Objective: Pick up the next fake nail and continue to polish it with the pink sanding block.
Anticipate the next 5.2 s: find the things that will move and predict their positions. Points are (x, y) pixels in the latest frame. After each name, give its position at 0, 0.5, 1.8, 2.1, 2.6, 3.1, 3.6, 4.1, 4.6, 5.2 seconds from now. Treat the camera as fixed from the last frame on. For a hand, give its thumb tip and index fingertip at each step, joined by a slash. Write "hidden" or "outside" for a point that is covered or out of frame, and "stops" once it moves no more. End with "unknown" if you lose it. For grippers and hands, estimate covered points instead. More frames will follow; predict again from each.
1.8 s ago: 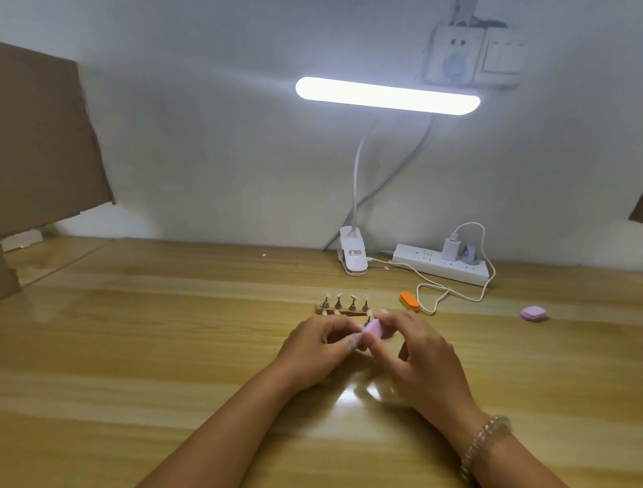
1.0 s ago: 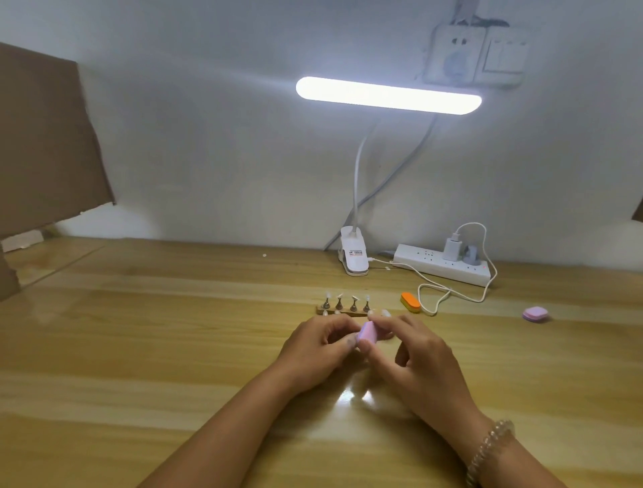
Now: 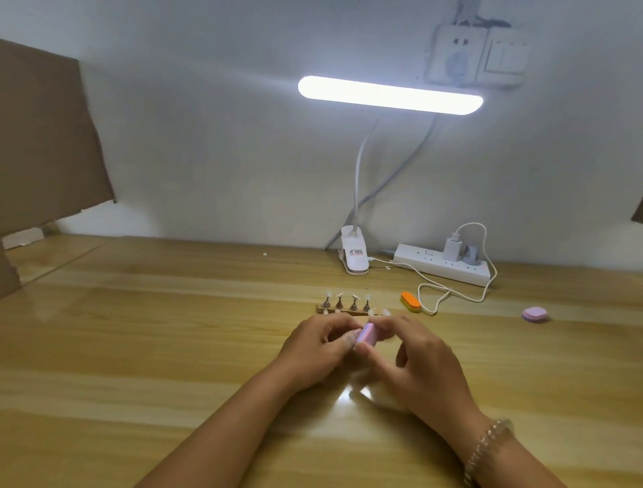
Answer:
left hand: (360, 331)/(371, 335) (368, 341)/(375, 341) (360, 334)/(372, 337) (358, 330)/(372, 335) (360, 329)/(371, 336) (365, 336)/(370, 339) (366, 344)/(371, 345) (360, 340)/(368, 338) (366, 343)/(371, 344) (358, 332)/(370, 339)
right hand: (359, 348)/(367, 330) (364, 342)/(373, 334) (360, 344)/(368, 334) (363, 341)/(370, 325) (366, 336)/(369, 321) (368, 336)/(370, 335) (361, 345)/(369, 337) (359, 347)/(368, 338) (362, 346)/(371, 338) (357, 354)/(367, 331)

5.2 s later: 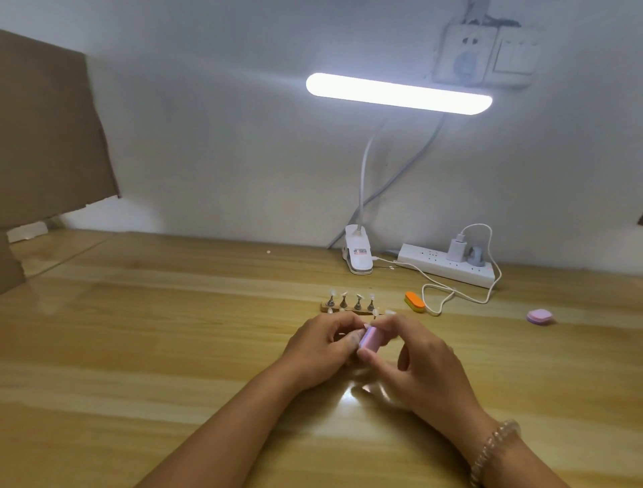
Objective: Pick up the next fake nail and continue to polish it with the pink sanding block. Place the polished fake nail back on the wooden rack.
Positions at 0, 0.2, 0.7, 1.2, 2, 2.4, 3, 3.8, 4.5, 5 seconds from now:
pink sanding block: (372, 339) (380, 330) (382, 326) (384, 326) (391, 328) (374, 338) (373, 368) stops
fake nail on metal stand: (365, 328) (368, 328) (369, 329) (370, 330) (366, 328) (370, 330) (371, 329) (387, 327) (381, 330) (380, 329)
left hand: (362, 331)/(375, 338) (364, 331)/(375, 339) (365, 332)/(379, 338) (366, 335)/(377, 338) (373, 346)/(378, 342) (364, 335)/(372, 336) (366, 332)/(373, 333) (348, 330)/(340, 305) (363, 347)/(367, 314) (364, 347)/(367, 315)
right hand: (362, 354)/(373, 330) (367, 349)/(379, 326) (370, 344)/(377, 322) (371, 340)/(376, 317) (375, 335)/(387, 327) (363, 349)/(378, 336) (365, 354)/(379, 339) (381, 340)/(386, 328) stops

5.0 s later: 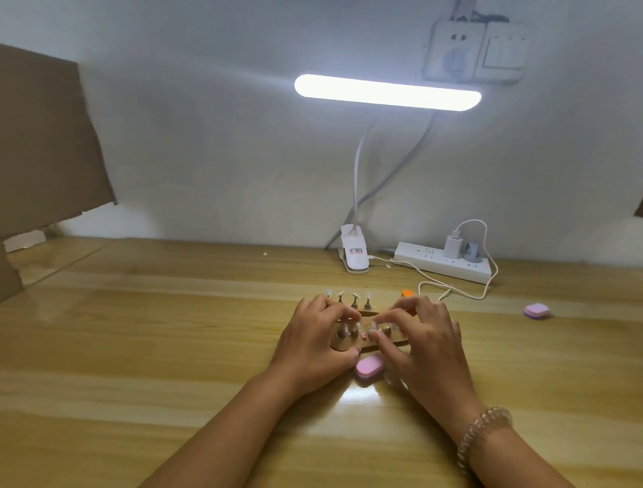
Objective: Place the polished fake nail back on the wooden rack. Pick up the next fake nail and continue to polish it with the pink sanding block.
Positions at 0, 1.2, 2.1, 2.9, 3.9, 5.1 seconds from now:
pink sanding block: (371, 366) (371, 366) (373, 367) (367, 344) (368, 341) (374, 331)
fake nail on metal stand: (373, 328) (358, 318) stops
left hand: (359, 346)/(362, 314) (359, 340)/(355, 308) (362, 342)/(366, 338) stops
right hand: (375, 338)/(378, 328) (364, 341)/(366, 331) (357, 379)/(383, 357) (356, 363)/(377, 343) (362, 354)/(374, 339) (363, 349)/(376, 333)

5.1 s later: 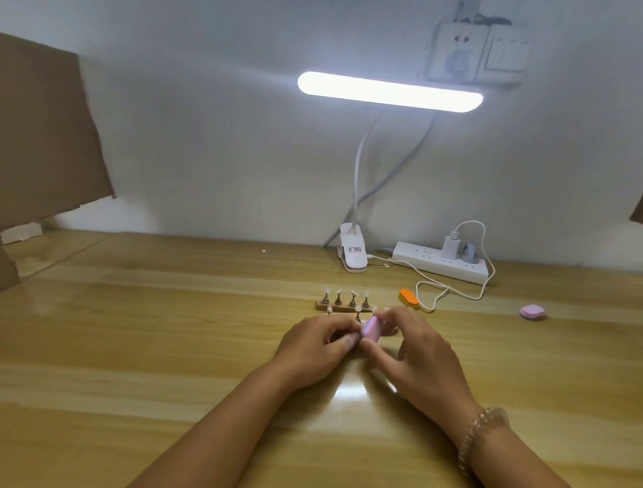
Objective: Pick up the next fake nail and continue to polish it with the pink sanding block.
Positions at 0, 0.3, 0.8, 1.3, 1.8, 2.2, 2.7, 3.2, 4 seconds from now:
pink sanding block: (372, 329) (363, 338) (362, 339) (362, 341) (371, 328) (364, 333) (364, 333) (364, 334) (372, 329)

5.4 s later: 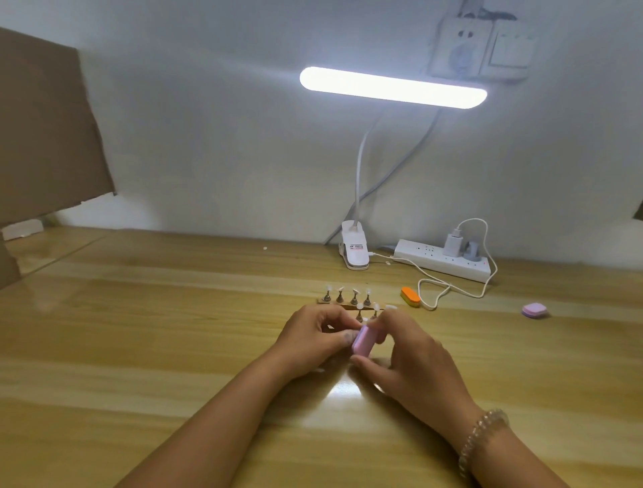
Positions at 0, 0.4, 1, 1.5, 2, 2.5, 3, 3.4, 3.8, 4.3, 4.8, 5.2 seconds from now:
pink sanding block: (364, 340) (377, 329) (362, 339) (359, 341) (363, 339) (367, 330) (362, 332) (374, 322) (367, 330) (367, 326) (369, 325) (368, 332)
left hand: (358, 335)/(363, 333) (358, 333)/(362, 331) (358, 335)/(363, 333) (358, 330)/(362, 330) (361, 336)/(367, 335) (355, 327)/(363, 330) (356, 322)/(363, 330) (359, 330)/(364, 336) (360, 333)/(366, 338) (359, 323)/(364, 332) (357, 328)/(367, 332) (361, 337)/(365, 337)
right hand: (355, 359)/(374, 336) (361, 349)/(381, 330) (355, 357)/(372, 335) (350, 359)/(368, 338) (355, 356)/(371, 335) (359, 348)/(369, 329) (354, 353)/(367, 328) (361, 340)/(371, 321) (358, 343)/(370, 326) (358, 349)/(371, 323) (359, 344)/(373, 324) (359, 344)/(377, 334)

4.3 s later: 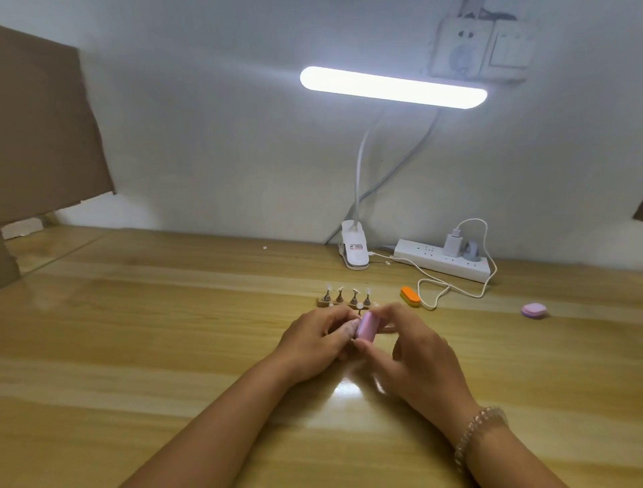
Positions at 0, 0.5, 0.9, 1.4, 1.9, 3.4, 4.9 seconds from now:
pink sanding block: (367, 326) (369, 325) (368, 332) (365, 335) (367, 337) (380, 325) (380, 322)
left hand: (359, 323)/(364, 332) (357, 328)/(367, 332) (361, 337)/(365, 337) (359, 334)/(368, 335) (358, 334)/(366, 336) (360, 330)/(370, 334) (364, 328)/(370, 337)
right hand: (357, 349)/(371, 323) (359, 344)/(373, 324) (359, 344)/(377, 333) (356, 352)/(368, 332) (356, 348)/(371, 334) (364, 335)/(378, 326) (366, 332)/(380, 324)

